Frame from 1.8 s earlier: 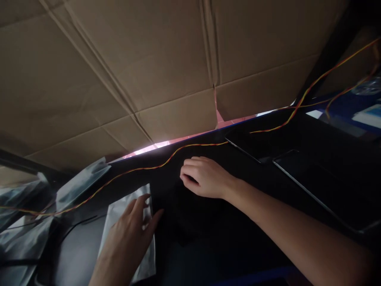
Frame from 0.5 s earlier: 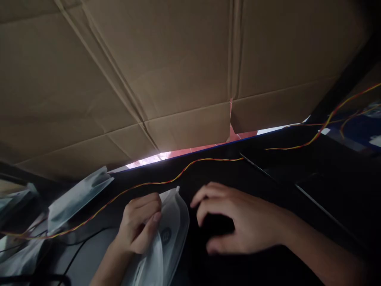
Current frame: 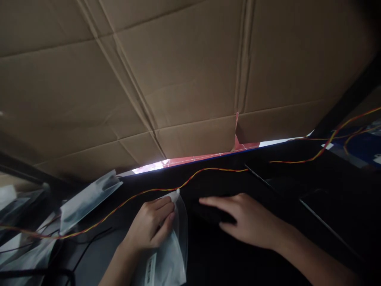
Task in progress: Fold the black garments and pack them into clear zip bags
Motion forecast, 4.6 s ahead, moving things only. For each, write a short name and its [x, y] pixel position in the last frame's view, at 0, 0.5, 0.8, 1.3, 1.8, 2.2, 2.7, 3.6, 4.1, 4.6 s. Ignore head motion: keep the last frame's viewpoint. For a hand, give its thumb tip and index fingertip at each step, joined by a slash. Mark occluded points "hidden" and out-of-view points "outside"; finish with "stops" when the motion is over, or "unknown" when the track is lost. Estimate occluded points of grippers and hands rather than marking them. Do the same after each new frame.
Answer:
clear zip bag with barcode label: [166, 246] [179, 256] [182, 254] [182, 259] [192, 244] [190, 265] [184, 254] [194, 265] [193, 263] [197, 276]
black garment: [211, 226] [209, 245] [200, 251] [194, 258] [194, 246] [191, 268] [186, 260] [193, 266] [191, 267] [195, 281]
left hand: [172, 213]/[168, 226] [188, 220]/[188, 231] [194, 238]/[195, 246] [194, 242]/[207, 217] [209, 261]/[217, 212] outside/[219, 222] [201, 239]/[207, 205] [196, 218]/[198, 202] [195, 218]/[193, 210] [201, 225]/[200, 225]
right hand: [220, 222]/[198, 201] [206, 282]/[190, 258] [193, 284]/[178, 260] outside/[186, 267] [190, 271]/[178, 255] outside outside/[191, 279] [213, 252]/[211, 228] [198, 269]/[205, 234] [198, 255]/[203, 237]

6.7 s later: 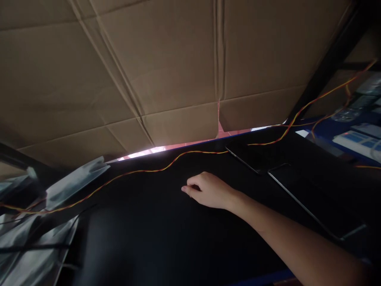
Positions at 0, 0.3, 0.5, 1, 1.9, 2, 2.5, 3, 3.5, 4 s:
clear zip bag with barcode label: [48, 254] [48, 254] [48, 254] [48, 254] [48, 254] [48, 254] [102, 246] [179, 234] [167, 216] [168, 199]
black garment: [48, 254] [48, 254] [48, 254] [48, 254] [48, 254] [48, 254] [103, 245] [179, 232] [171, 213] [170, 198]
right hand: [184, 189]/[199, 197] [185, 191]/[199, 197] [189, 185]/[201, 197] [192, 194]/[190, 171] [192, 194]/[190, 172] [192, 194]/[191, 172] [193, 195]/[190, 173] [193, 195]/[190, 173] [195, 218]/[187, 216] [194, 201]/[192, 209]

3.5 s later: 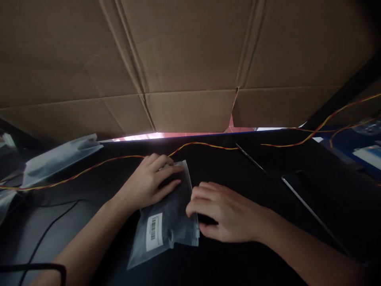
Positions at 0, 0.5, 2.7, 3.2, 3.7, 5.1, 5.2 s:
clear zip bag with barcode label: [166, 214] [167, 190] [185, 190] [186, 191] [184, 209] [86, 208] [81, 208]
black garment: [170, 211] [171, 194] [179, 196] [178, 200] [184, 212] [211, 188] [209, 188]
left hand: [178, 179]/[184, 170] [178, 254]/[198, 187] unknown
right hand: [198, 221]/[190, 218] [199, 201]/[195, 209] [202, 188]/[201, 200] [206, 182]/[202, 189] [211, 173]/[209, 174] [204, 207]/[202, 182] [202, 212]/[199, 190]

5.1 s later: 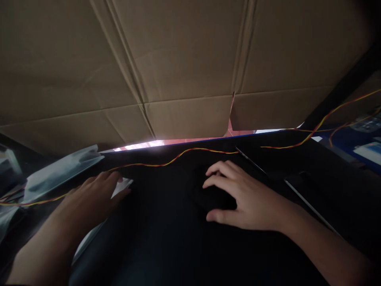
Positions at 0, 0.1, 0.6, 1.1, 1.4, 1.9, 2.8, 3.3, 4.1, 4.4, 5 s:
clear zip bag with barcode label: [87, 223] [82, 223] [82, 212] stops
black garment: [214, 195] [212, 194] [191, 191] [197, 183] [191, 190] [192, 190] [193, 196] [191, 209] [189, 205] [188, 205] [188, 212]
right hand: [208, 215]/[204, 189] [206, 220]/[202, 198] [205, 193]/[204, 189] [237, 158]/[234, 148] [226, 173]/[217, 174] [219, 189]/[217, 195] [234, 180]/[219, 170] [241, 208]/[221, 184] [212, 192]/[203, 166] [209, 199]/[199, 178] [209, 203]/[202, 206]

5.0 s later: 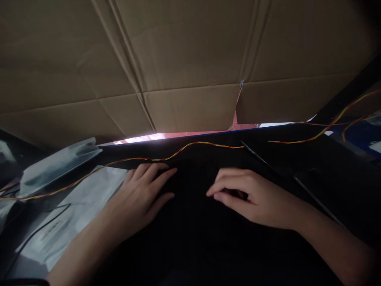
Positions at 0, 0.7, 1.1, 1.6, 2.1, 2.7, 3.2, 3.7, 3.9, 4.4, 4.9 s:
black garment: [192, 211] [198, 231] [202, 225] [200, 209] [202, 206] [199, 208] [198, 206] [197, 202] [204, 201] stops
left hand: [170, 193]/[177, 170] [151, 199]/[160, 200] [167, 215]/[170, 214] [164, 200]/[159, 198] [168, 205]/[187, 191] [169, 210]/[185, 204] unknown
right hand: [215, 202]/[207, 205] [229, 187]/[226, 187] [249, 181]/[253, 164] [251, 194]/[251, 194] [249, 193]/[250, 183] [224, 198]/[221, 200] [260, 224]/[258, 227] [248, 201]/[261, 197] [250, 178]/[270, 180] [263, 190]/[275, 185] [258, 190]/[265, 191]

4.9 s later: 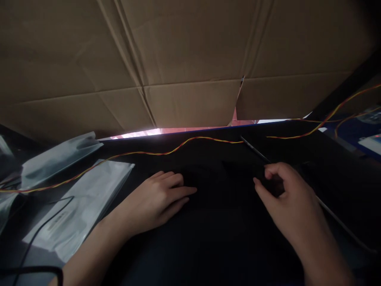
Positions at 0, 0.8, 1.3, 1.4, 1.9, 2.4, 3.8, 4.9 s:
clear zip bag with barcode label: [79, 208] [79, 208] [79, 208] [79, 208] [79, 208] [79, 208] [105, 210] [178, 214]
black garment: [208, 191] [209, 186] [209, 185] [207, 185] [208, 184] [170, 189] [191, 195] [191, 195]
left hand: [185, 196]/[197, 192] [184, 195]/[193, 192] [183, 196]/[191, 192] [183, 195]/[190, 191] [179, 188]/[187, 186] [163, 163]/[168, 161] [133, 185]/[140, 171] [170, 193]/[181, 199]
right hand: [257, 180]/[264, 181] [237, 194]/[237, 181] [248, 182]/[246, 178] [245, 192]/[233, 190] [237, 180]/[247, 183] [182, 188]/[181, 185] [208, 168]/[208, 173] [200, 184]/[195, 195]

